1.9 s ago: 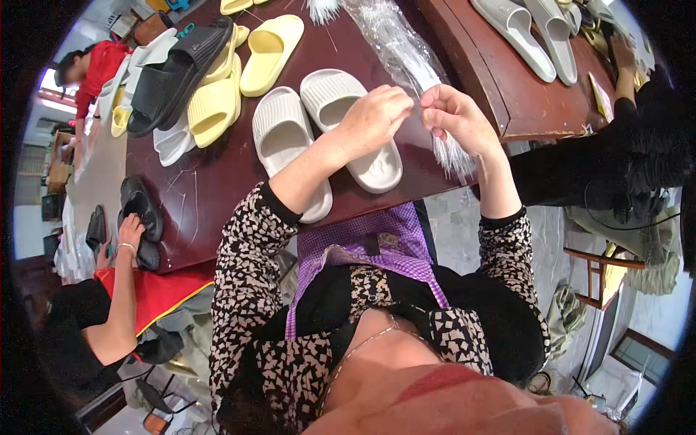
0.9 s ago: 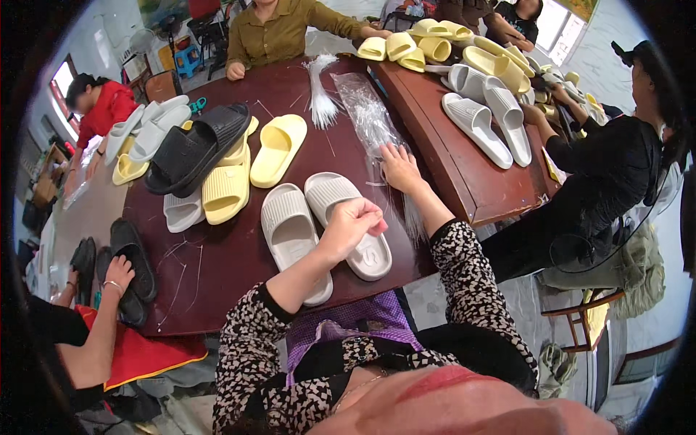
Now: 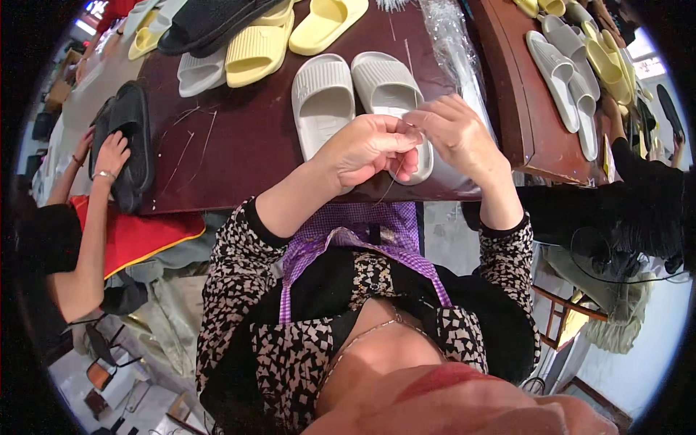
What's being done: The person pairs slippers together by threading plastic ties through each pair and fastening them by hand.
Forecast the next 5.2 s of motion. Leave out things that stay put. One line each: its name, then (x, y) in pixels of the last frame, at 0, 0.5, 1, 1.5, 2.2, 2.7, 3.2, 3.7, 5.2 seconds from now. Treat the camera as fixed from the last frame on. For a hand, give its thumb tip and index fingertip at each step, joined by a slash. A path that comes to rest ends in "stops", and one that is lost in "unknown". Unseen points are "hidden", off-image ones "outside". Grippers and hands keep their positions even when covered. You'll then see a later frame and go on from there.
thin clear plastic tie: (407, 152) (409, 156) (403, 184) (374, 119) (380, 99) (381, 80) (391, 79) (385, 47) (389, 65)
left hand: (414, 138)/(420, 144) (366, 165)/(371, 163) (363, 192)/(365, 185) (355, 132)/(351, 128) (361, 119)/(355, 116) (380, 126)/(373, 123) (396, 131)/(394, 122) (387, 52)/(390, 46) (381, 64)/(384, 63)
right hand: (427, 129)/(410, 113) (461, 135)/(455, 124) (446, 163)/(435, 154) (407, 107)/(393, 98) (407, 44)/(418, 48) (372, 32)/(367, 26) (381, 34)/(376, 30) (392, 47)/(388, 41) (403, 73)/(401, 68)

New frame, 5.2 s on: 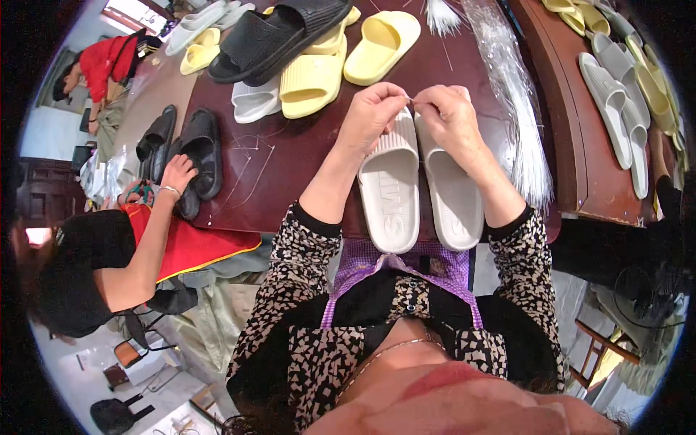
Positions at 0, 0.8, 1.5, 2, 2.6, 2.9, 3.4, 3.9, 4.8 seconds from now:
light grey ribbed slipper: (389, 179) (389, 179) (446, 156) (584, 123) (558, 132) stops
light grey ribbed slipper: (452, 177) (452, 177) (501, 138) (620, 123) (594, 123) stops
black ribbed slipper: (252, 49) (252, 49) (252, 49) (252, 49) (268, 69) (300, 79) (381, 139) (376, 137) (406, 146)
black ribbed slipper: (308, 22) (308, 22) (308, 22) (308, 22) (318, 39) (364, 36) (462, 135) (479, 152) (437, 155)
thin clear plastic tie: (410, 100) (416, 83) hidden hidden hidden hidden hidden hidden hidden
left hand: (403, 99)/(406, 98) (388, 84)/(392, 81) (354, 85)/(353, 79) (326, 83)/(324, 78) (247, 79)/(252, 84) (268, 99)/(274, 96) (336, 150)/(339, 146) (350, 75)/(354, 76) (317, 180)/(313, 171)
right hand: (423, 107)/(420, 103) (439, 106)/(438, 99) (478, 150)/(478, 144) (610, 138)/(611, 126) (599, 143)/(597, 125) (542, 143)/(537, 122) (520, 132)/(512, 130) (498, 77)/(493, 77) (513, 175)/(511, 168)

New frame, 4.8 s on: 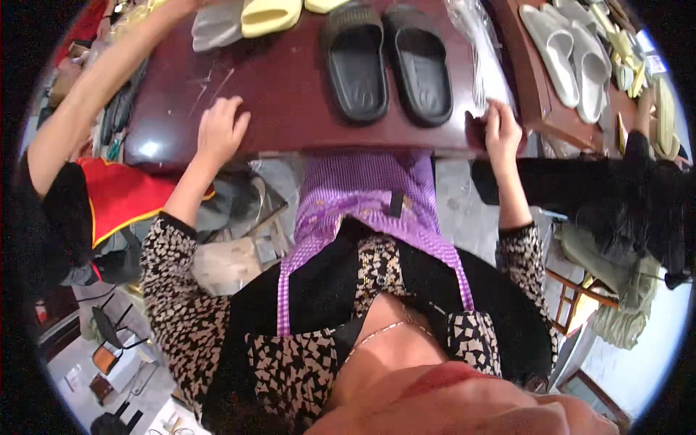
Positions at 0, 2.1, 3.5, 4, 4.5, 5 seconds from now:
thin clear plastic tie: hidden hidden hidden (464, 116) (452, 124) (440, 82)
right hand: (493, 107)/(490, 99) (451, 163)/(454, 153) (468, 95)/(470, 92) (464, 95)/(468, 99) (461, 130)/(459, 143) (467, 100)/(462, 105)

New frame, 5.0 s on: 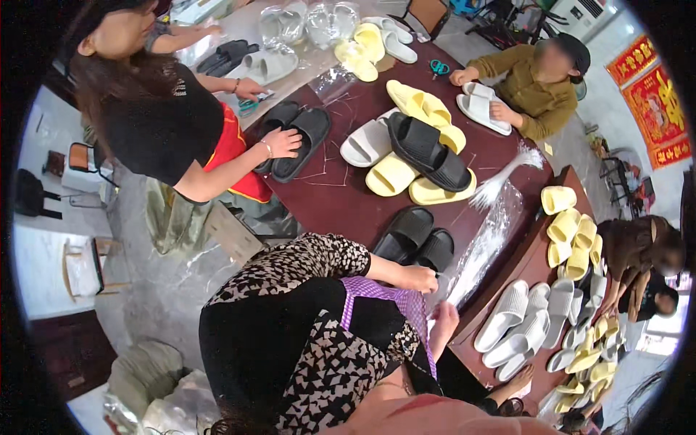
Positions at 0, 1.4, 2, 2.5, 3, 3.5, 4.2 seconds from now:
thin clear plastic tie: (440, 285) (440, 269) (444, 291) (402, 287) (419, 269) (434, 253) (433, 220)
left hand: (427, 292)/(429, 292) (412, 278)/(410, 281) (408, 274)/(412, 274) (386, 280)/(386, 280) (406, 263)/(405, 262) stops
right hand: (443, 301)/(440, 302) (428, 272)/(425, 269) (472, 293)/(464, 291) (418, 290)/(417, 295) (431, 276)/(428, 279) (459, 247)/(459, 251) (434, 219)/(435, 219)

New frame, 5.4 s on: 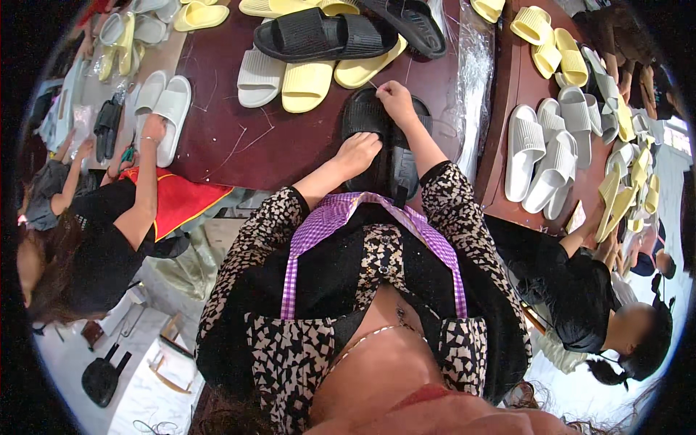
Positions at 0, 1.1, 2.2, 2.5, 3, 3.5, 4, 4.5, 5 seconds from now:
black ribbed slipper: (364, 133) (364, 133) (364, 133) (364, 133) (364, 133) (364, 133) (364, 133) (396, 132) (512, 157)
black ribbed slipper: (407, 149) (407, 149) (407, 149) (407, 149) (407, 149) (407, 149) (405, 140) (428, 142) (542, 173)
black ribbed slipper: (299, 36) (299, 36) (299, 36) (299, 36) (299, 36) (299, 36) (299, 36) (299, 36) (280, 56)
black ribbed slipper: (360, 37) (360, 37) (360, 37) (360, 37) (360, 37) (360, 37) (360, 37) (360, 37) (334, 50)
thin clear plastic tie: (376, 89) (376, 103) (378, 107) (378, 109) (382, 112) (383, 109) hidden hidden hidden
left hand: (375, 150)/(378, 146) (376, 109)/(377, 105) (372, 103)/(374, 108) (373, 105)/(375, 109) (379, 109)/(379, 112) (381, 108)/(381, 111) (305, 71)/(307, 71) (279, 49)/(281, 54) (254, 75)/(257, 79)
right hand: (379, 91)/(381, 91) (384, 101)/(382, 103) (385, 112)/(383, 109) (384, 112)/(384, 110) (387, 115)/(387, 113) (388, 111)/(388, 108) (393, 149)/(391, 142) (400, 140)/(402, 140) (525, 169)/(523, 170)

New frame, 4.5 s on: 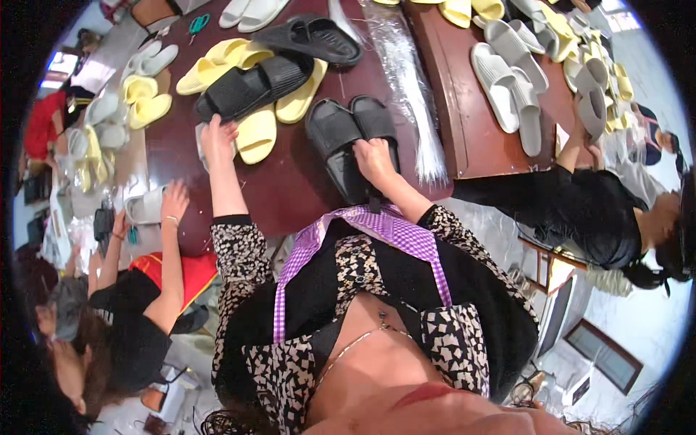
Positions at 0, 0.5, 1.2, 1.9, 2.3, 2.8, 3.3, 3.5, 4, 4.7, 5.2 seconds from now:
black ribbed slipper: (338, 147) (464, 118) (460, 111) (460, 111) hidden hidden hidden hidden hidden hidden hidden
black ribbed slipper: (376, 141) (501, 119) (496, 121) (496, 121) hidden hidden hidden hidden hidden hidden hidden
black ribbed slipper: (233, 96) (217, 122) (240, 144) (283, 151) (314, 135) stops
black ribbed slipper: (281, 75) (260, 96) (311, 129) (400, 141) (371, 146) stops
thin clear plastic tie: hidden hidden hidden hidden hidden (413, 149) (405, 175) (383, 172) (381, 150) (314, 160) (323, 154)
left hand: (216, 114)/(220, 118) (204, 147)/(208, 149) (215, 169)/(219, 174) (243, 146)/(246, 148) (292, 134)/(287, 126) (331, 171)/(329, 164) (348, 171)/(348, 164) (370, 167)/(372, 160) (371, 158)/(374, 155) (307, 158)/(312, 155) (311, 157)/(316, 154)
right hand: (358, 149)/(361, 148) (488, 122)/(487, 123) (363, 128)/(356, 130) (427, 109)/(425, 109) (420, 109)/(421, 105) (412, 137)/(418, 138) (403, 161)/(401, 163) (388, 175)/(388, 177) (392, 161)/(391, 163) (404, 135)/(415, 117) (394, 133)/(393, 126)

